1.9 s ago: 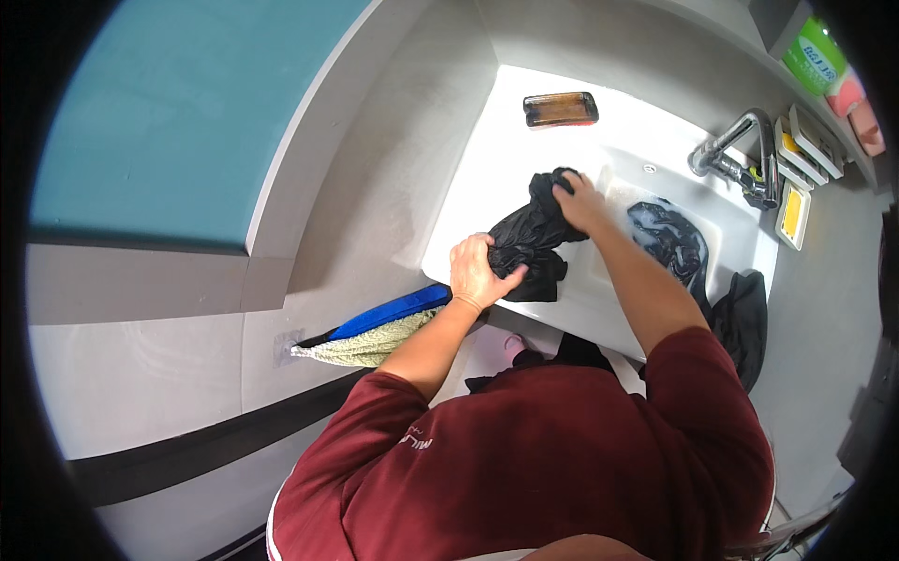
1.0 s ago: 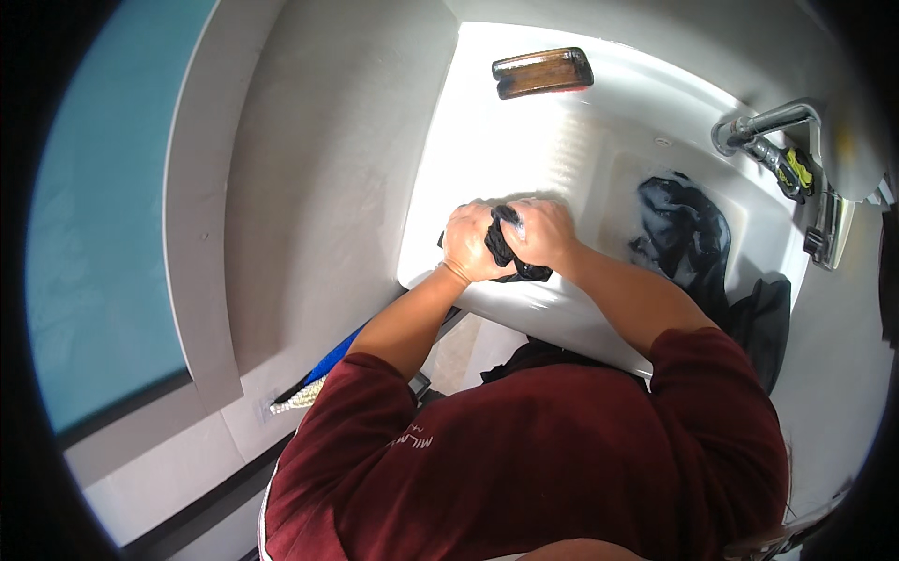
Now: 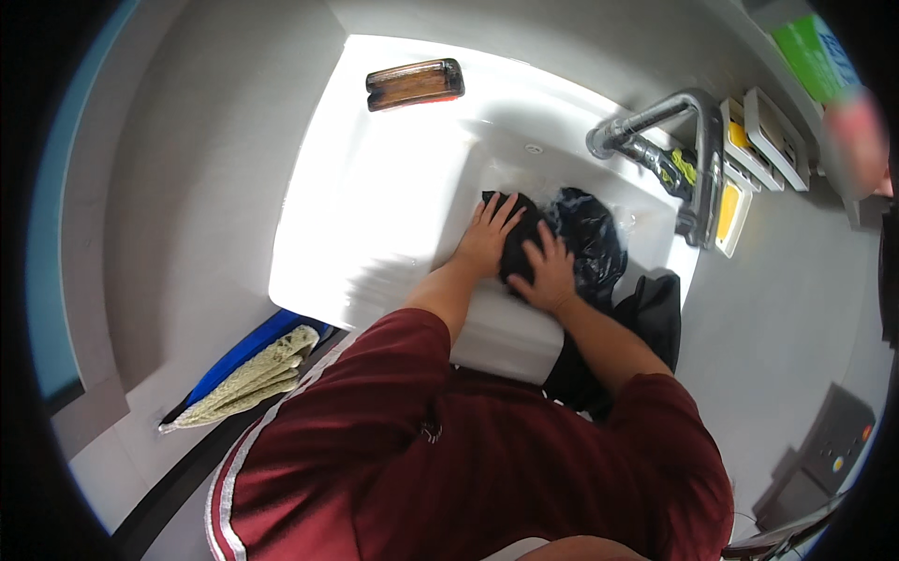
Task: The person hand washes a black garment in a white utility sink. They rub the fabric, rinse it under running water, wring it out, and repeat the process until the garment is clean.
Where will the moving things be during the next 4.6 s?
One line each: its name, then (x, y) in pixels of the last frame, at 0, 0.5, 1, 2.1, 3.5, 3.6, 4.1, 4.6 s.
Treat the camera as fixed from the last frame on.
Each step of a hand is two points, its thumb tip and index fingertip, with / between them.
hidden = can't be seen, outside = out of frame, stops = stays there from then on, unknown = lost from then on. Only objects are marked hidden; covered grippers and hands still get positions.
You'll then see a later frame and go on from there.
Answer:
small black garment: (518, 238) (544, 205) (520, 224) (528, 227) (534, 185) (533, 183) (510, 228) (519, 253)
left hand: (513, 262)/(521, 206) (524, 216)/(521, 193) (523, 270)/(516, 202) (516, 193)/(540, 224) (543, 245)/(525, 251) (543, 241)/(522, 245) (501, 219)/(529, 237) (543, 154)/(562, 166)
right hand: (513, 280)/(526, 243) (550, 211)/(556, 199) (518, 252)/(529, 233) (542, 187)/(556, 188) (503, 165)/(504, 179) (503, 163)/(507, 176) (516, 167)/(514, 179) (500, 254)/(495, 280)

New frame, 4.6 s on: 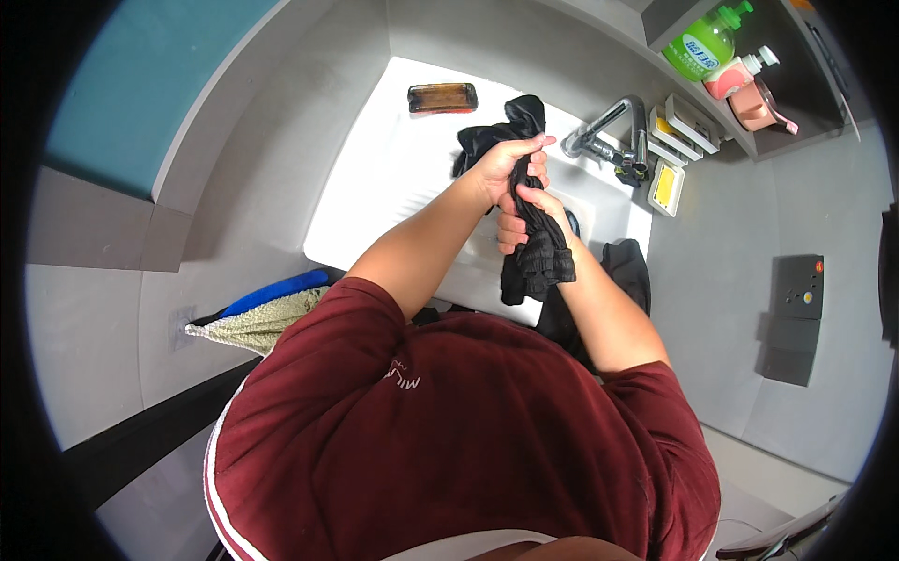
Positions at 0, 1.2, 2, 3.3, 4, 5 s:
small black garment: (528, 196) (488, 236) (514, 238) (465, 223) (473, 268) (469, 273)
left hand: (541, 136)/(551, 146) (521, 211)/(514, 215) (487, 266)/(479, 261) (464, 187)/(475, 191) (497, 232)/(490, 222) (490, 246)/(482, 236)
right hand: (519, 191)/(515, 210) (505, 166)/(501, 172) (532, 193)/(533, 191) (538, 190)/(523, 194) (478, 181)/(485, 175) (463, 201)/(476, 203)

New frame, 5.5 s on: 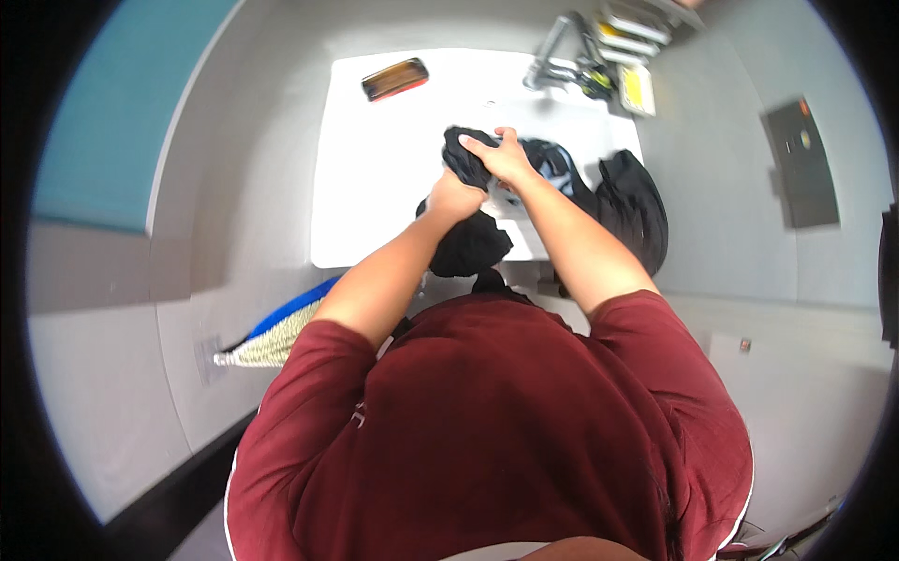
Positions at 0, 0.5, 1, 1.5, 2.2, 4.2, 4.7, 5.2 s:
small black garment: (468, 210) (589, 336) (557, 490) hidden hidden hidden hidden hidden
black drawstring trousers: (607, 199) (607, 199) (607, 199) (643, 238) (551, 156) (604, 64) (556, 145) (548, 142)
left hand: (489, 195)/(478, 182) (466, 201)/(457, 182) (444, 190)/(439, 187) (450, 216)/(451, 211) (506, 122)/(502, 98) outside (482, 181)/(481, 144) (529, 192)/(499, 139)
right hand: (467, 146)/(495, 141) (593, 355)/(613, 327) (569, 491)/(591, 496) (609, 269)/(647, 275) (577, 75)/(576, 58) unknown

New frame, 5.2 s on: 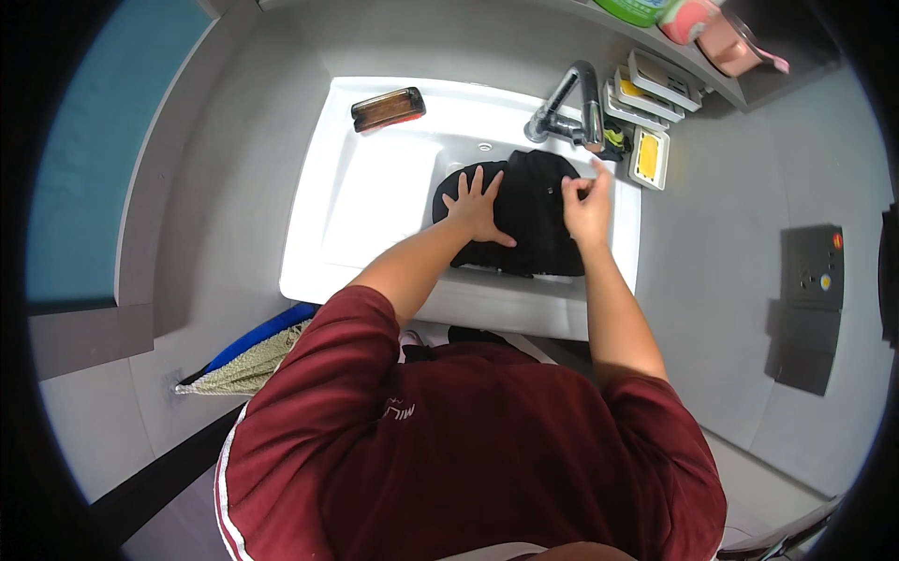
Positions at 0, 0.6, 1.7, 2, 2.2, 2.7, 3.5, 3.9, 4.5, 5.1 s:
black drawstring trousers: (527, 213) (506, 232) (503, 208) (509, 232) (508, 237) (505, 239) (512, 211) (504, 234) (508, 226) (510, 220)
left hand: (508, 249)/(489, 184) (497, 262)/(476, 227) (489, 228)/(476, 205) (507, 212)/(476, 176) (511, 236)/(499, 191) (486, 265)/(490, 222) (486, 207)/(478, 190) (508, 253)/(500, 185) (489, 233)/(486, 215) (492, 204)/(462, 183)
right hand: (559, 183)/(588, 163) (500, 232)/(518, 209) (543, 225)/(547, 219) (536, 188)/(537, 197) (518, 210)/(518, 213) (489, 242)/(508, 218) (557, 188)/(553, 197) (502, 225)/(507, 207) (494, 222)/(508, 208) (542, 200)/(548, 198)

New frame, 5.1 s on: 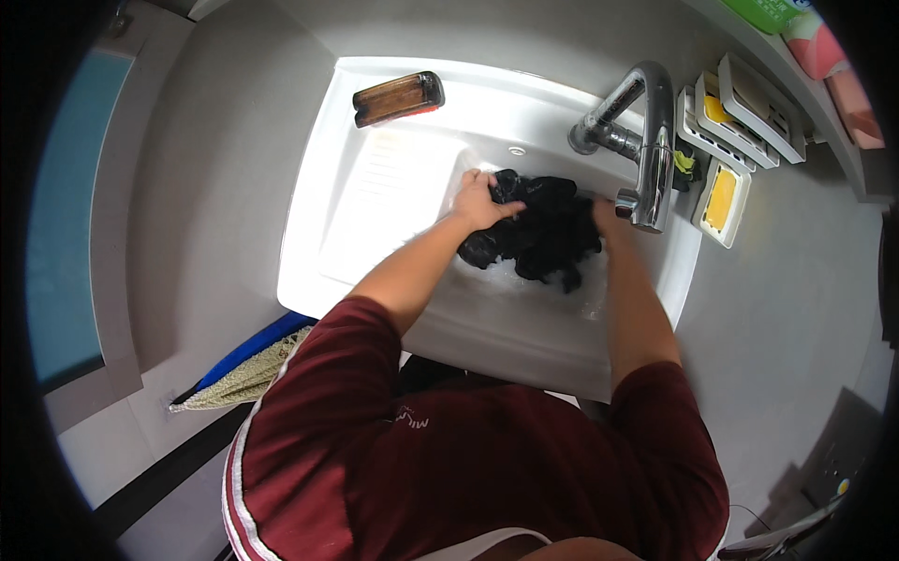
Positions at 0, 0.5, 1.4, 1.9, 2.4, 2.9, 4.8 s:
black drawstring trousers: (541, 227) (527, 242) (492, 219) (381, 210) (394, 208) (402, 208) (432, 208)
left hand: (519, 211)/(488, 181) (499, 285)/(514, 228) (483, 227)/(465, 181) (353, 261)/(322, 219) (366, 266)/(329, 225) (367, 264)/(331, 224) (436, 258)/(406, 230)
right hand: (582, 206)/(590, 202) (509, 297)/(508, 269) (491, 175)/(495, 180) (472, 206)/(482, 182) (540, 226)/(540, 215) (540, 216)/(541, 216) (463, 195)/(466, 183)

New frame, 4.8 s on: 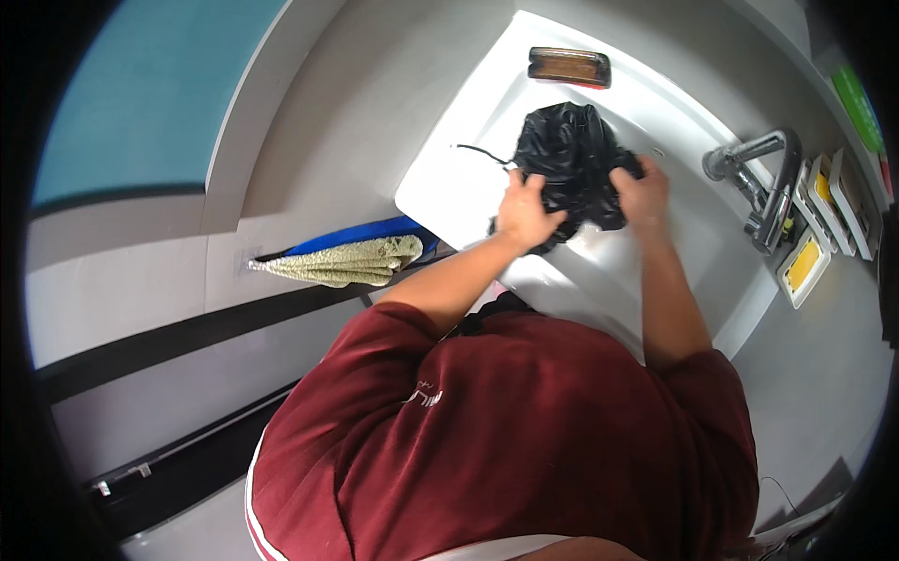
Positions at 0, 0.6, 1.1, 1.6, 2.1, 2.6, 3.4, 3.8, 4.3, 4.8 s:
black drawstring trousers: (573, 171) (639, 173) (554, 201) (549, 218) (549, 211) (570, 213) (545, 181) (535, 187) (543, 195) (532, 195)
left hand: (559, 216)/(540, 181) (643, 230)/(645, 178) (481, 216)/(498, 165) (528, 198)/(524, 159) (520, 204)/(518, 155) (502, 209)/(500, 179) (477, 207)/(454, 159) (490, 203)/(451, 135) (512, 217)/(508, 185) (487, 225)/(478, 184)
right hand: (607, 170)/(611, 162) (629, 43)/(645, 30) (574, 117)/(586, 100) (531, 155)/(541, 152) (557, 142)/(564, 131) (487, 193)/(500, 196) (586, 113)/(596, 105) (535, 160)/(547, 139) (551, 145)/(560, 130) (510, 133)/(514, 125)

